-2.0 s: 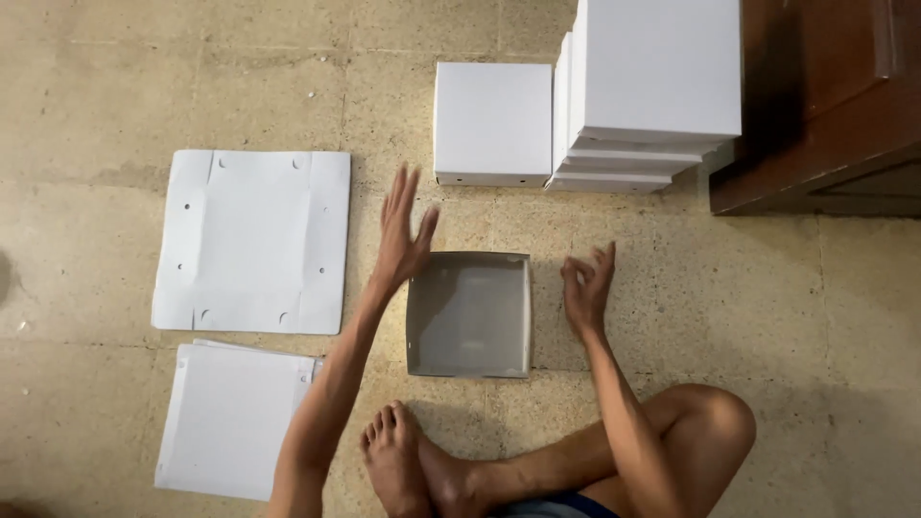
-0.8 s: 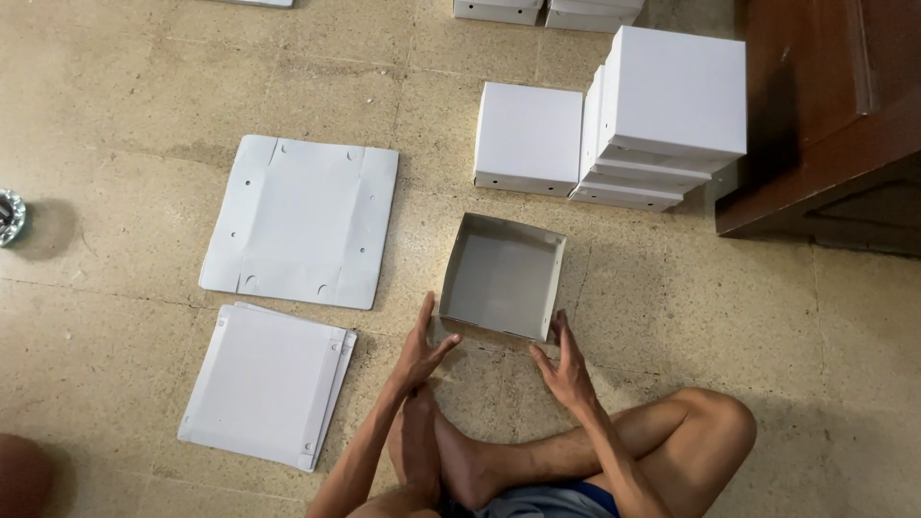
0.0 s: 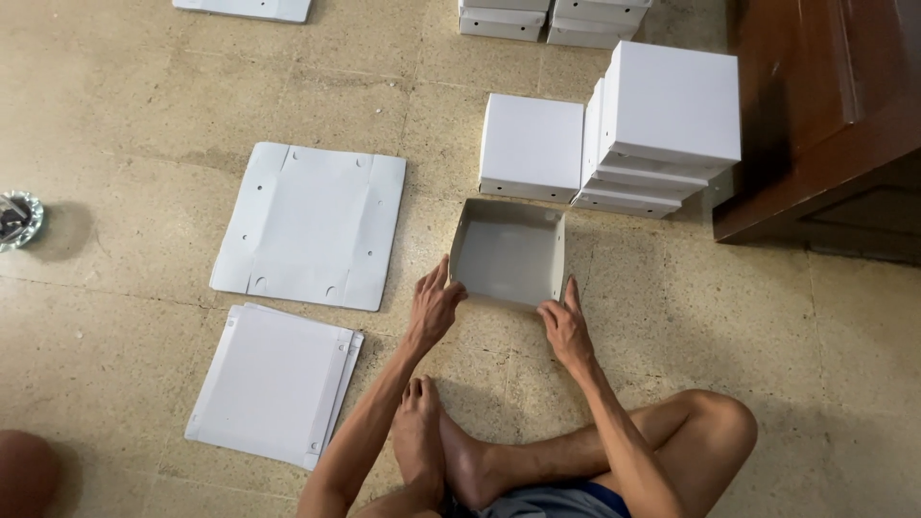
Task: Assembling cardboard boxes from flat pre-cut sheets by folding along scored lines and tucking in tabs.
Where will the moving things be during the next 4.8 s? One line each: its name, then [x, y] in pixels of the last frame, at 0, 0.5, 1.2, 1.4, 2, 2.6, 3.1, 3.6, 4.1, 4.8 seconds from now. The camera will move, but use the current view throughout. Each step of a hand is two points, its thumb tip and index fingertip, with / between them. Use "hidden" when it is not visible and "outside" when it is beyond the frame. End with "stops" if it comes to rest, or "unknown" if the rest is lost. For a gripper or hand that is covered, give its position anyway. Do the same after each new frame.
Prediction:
deep open cardboard box: [508, 255] [510, 238] [508, 239] [500, 236] [487, 233] [403, 208] stops
left hand: [467, 294]/[464, 290] [470, 279]/[465, 275] [466, 278]/[463, 276] [458, 276]/[456, 275] [442, 274]/[441, 274] [353, 243]/[355, 244] [311, 291]/[294, 259] [240, 398]/[208, 385] [269, 389]/[253, 374] [284, 382]/[268, 365]
right hand: [539, 308]/[539, 309] [539, 290]/[539, 291] [539, 287]/[536, 285] [531, 286]/[529, 284] [515, 285]/[513, 285] [430, 255]/[427, 255] [382, 293]/[391, 265] [300, 379]/[321, 331] [302, 377]/[316, 332] [301, 375]/[313, 336]

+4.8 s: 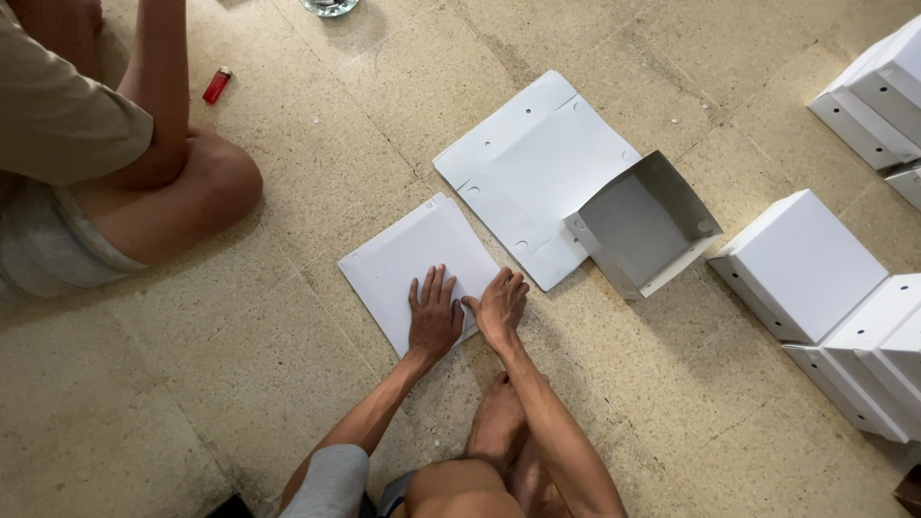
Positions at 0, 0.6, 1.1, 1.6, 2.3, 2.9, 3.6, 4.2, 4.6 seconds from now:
foldable white and grey cardboard lid: [423, 279] [420, 275] [415, 273] [419, 237] [647, 412] [664, 413] [663, 414] [641, 414] [642, 412]
left hand: [456, 301]/[455, 278] [457, 301]/[452, 278] [430, 319]/[432, 275] [381, 262]/[388, 255] [642, 368]/[644, 342] [675, 392]/[674, 347] [671, 396]/[672, 349] [742, 414]/[769, 416] [752, 411]/[750, 412]
right hand: [462, 302]/[498, 280] [483, 280]/[497, 277] [503, 263]/[485, 263] [511, 285]/[503, 280] [748, 460]/[737, 452] [739, 451]/[756, 445] [755, 460]/[769, 449] [766, 461]/[745, 471] [763, 460]/[742, 469]

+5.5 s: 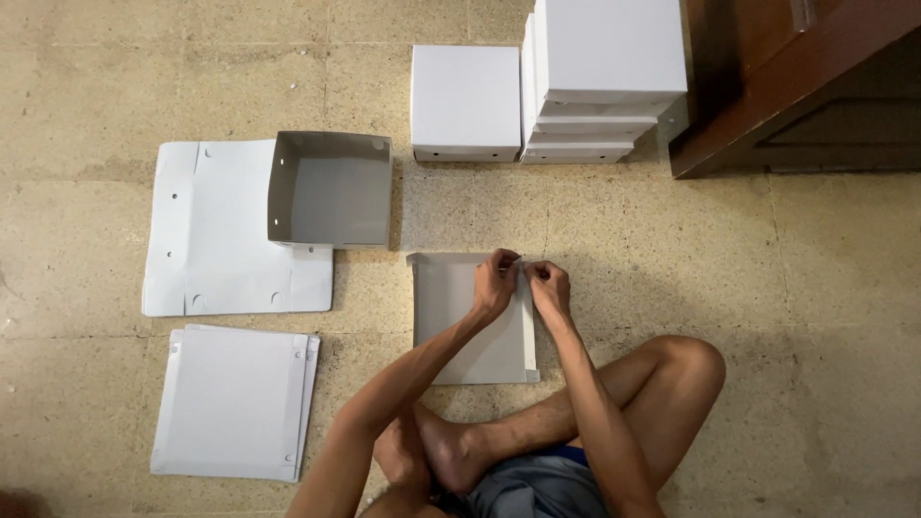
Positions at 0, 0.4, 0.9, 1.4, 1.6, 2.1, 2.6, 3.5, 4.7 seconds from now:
foldable white and grey cardboard lid: [472, 318] [467, 318] [463, 317] [461, 314] [459, 315] [459, 315] [461, 316] [458, 314] [493, 288]
left hand: [517, 266]/[518, 260] [516, 274]/[517, 269] [517, 275]/[518, 269] [515, 277]/[518, 272] [515, 277]/[519, 275] [515, 279]/[518, 275] [516, 282]/[520, 272] [500, 286]/[507, 277] [531, 346]/[536, 332]
right hand: [529, 266]/[526, 270] [527, 265]/[522, 272] [524, 267]/[521, 270] [524, 265]/[520, 268] [523, 265]/[520, 268] [522, 266]/[517, 270] [531, 270]/[519, 282] [513, 272]/[519, 279] [568, 296]/[582, 285]

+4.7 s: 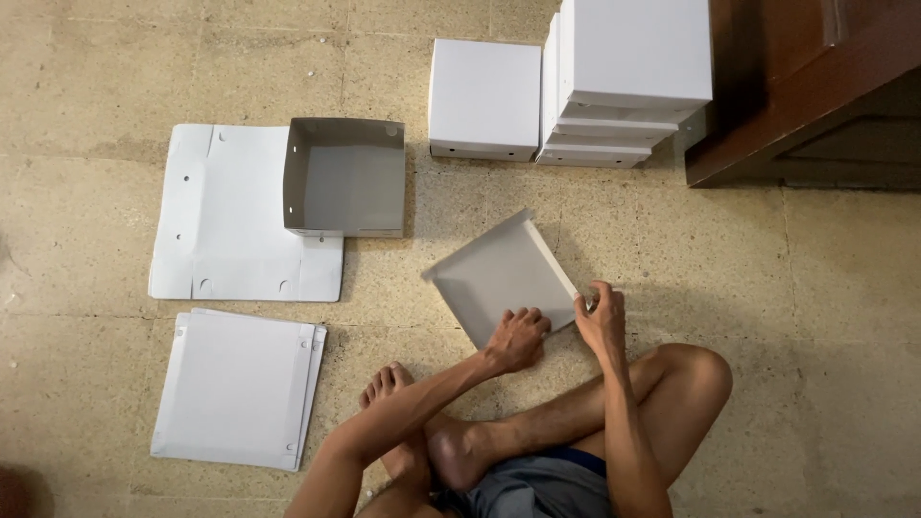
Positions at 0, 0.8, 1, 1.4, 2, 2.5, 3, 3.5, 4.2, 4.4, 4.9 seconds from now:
foldable white and grey cardboard lid: [502, 285] [506, 240] [507, 240] [506, 239] [503, 235] [495, 232] [494, 233] [492, 230] stops
left hand: [537, 344]/[543, 330] [526, 321]/[522, 321] [522, 321]/[518, 319] [528, 317]/[523, 318] [521, 302]/[514, 307] [517, 304]/[513, 301] [513, 308]/[515, 301] [514, 304]/[516, 300] stops
right hand: [578, 296]/[592, 286] [544, 297]/[540, 318] [544, 298]/[539, 318] [542, 298]/[540, 320] [530, 305]/[526, 318] [526, 305]/[520, 309] [525, 303]/[522, 305] [524, 302]/[523, 300] [521, 302]/[518, 300] stops

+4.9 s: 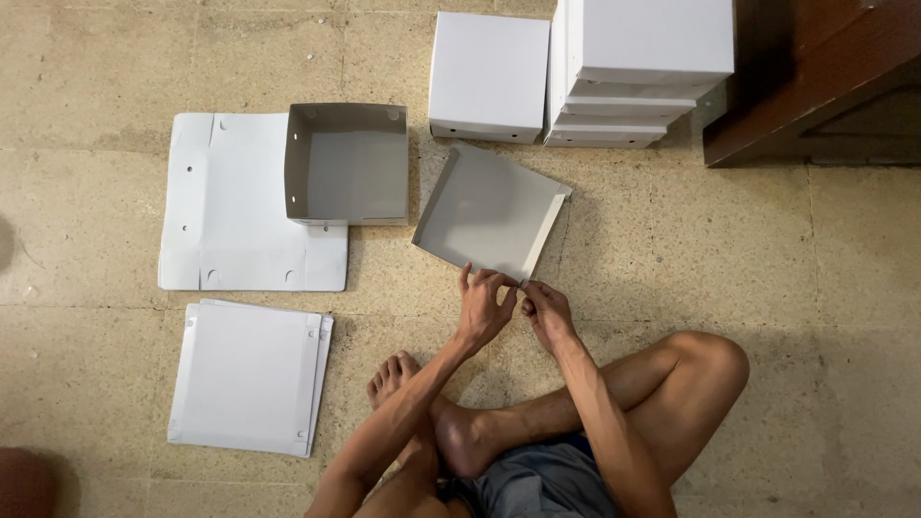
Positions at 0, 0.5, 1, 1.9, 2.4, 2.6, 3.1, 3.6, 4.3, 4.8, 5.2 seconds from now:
foldable white and grey cardboard lid: [491, 214] [491, 215] [489, 214] [484, 211] [528, 237] [534, 263] stops
left hand: [512, 290]/[514, 287] [516, 285]/[515, 284] [516, 285]/[515, 283] [513, 289]/[510, 280] [491, 312]/[498, 308] [473, 316]/[480, 312] [471, 313]/[473, 308] [469, 312]/[473, 308] [464, 308]/[466, 299] [463, 307]/[469, 303] [460, 312]/[469, 313]
right hand: [523, 286]/[521, 286] [523, 286]/[520, 292] [522, 285]/[518, 289] [519, 293]/[510, 287] [504, 316]/[503, 308] [483, 315]/[483, 313] [480, 308]/[480, 306] [480, 310]/[480, 311] [473, 308]/[476, 311] [473, 307]/[473, 314] [466, 312]/[474, 318]

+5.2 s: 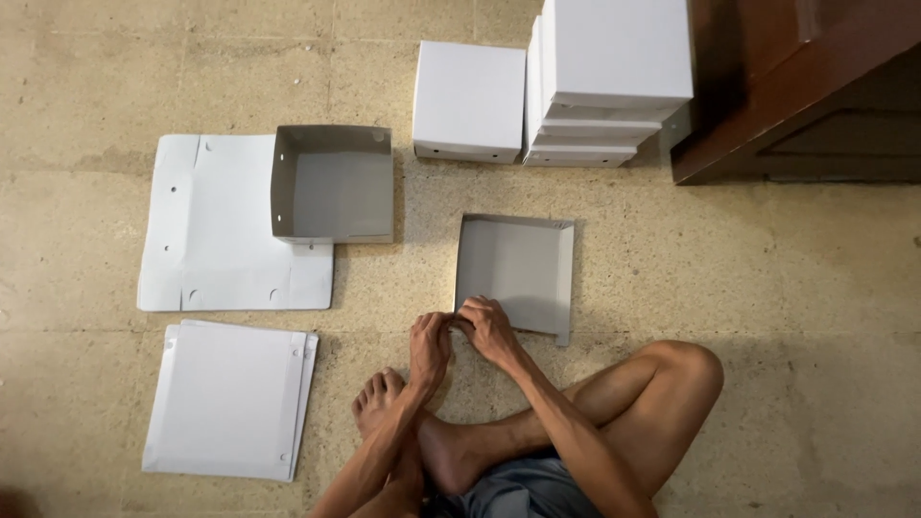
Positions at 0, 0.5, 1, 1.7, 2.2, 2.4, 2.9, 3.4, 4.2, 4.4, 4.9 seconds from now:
foldable white and grey cardboard lid: [515, 275] [511, 272] [511, 263] [509, 264] [497, 264] [493, 264] [488, 262] [482, 261] [477, 260] [471, 261] [468, 259]
left hand: [446, 320]/[455, 320] [412, 390]/[393, 371] [522, 323]/[530, 304] [534, 325]/[543, 325] [535, 319]/[538, 317] [535, 319]/[540, 313] [534, 313]/[541, 313] [539, 307]/[532, 309] [540, 313]/[527, 307] [531, 307]/[527, 304] [523, 302]/[526, 301]
right hand: [452, 320]/[459, 325] [455, 325]/[466, 328] [577, 322]/[583, 317] [566, 315]/[562, 317] [560, 306]/[541, 316] [547, 309]/[539, 312] [537, 310]/[539, 312] [531, 313]/[539, 311] [525, 316]/[535, 313] [526, 315]/[537, 313] [532, 313]/[527, 312]

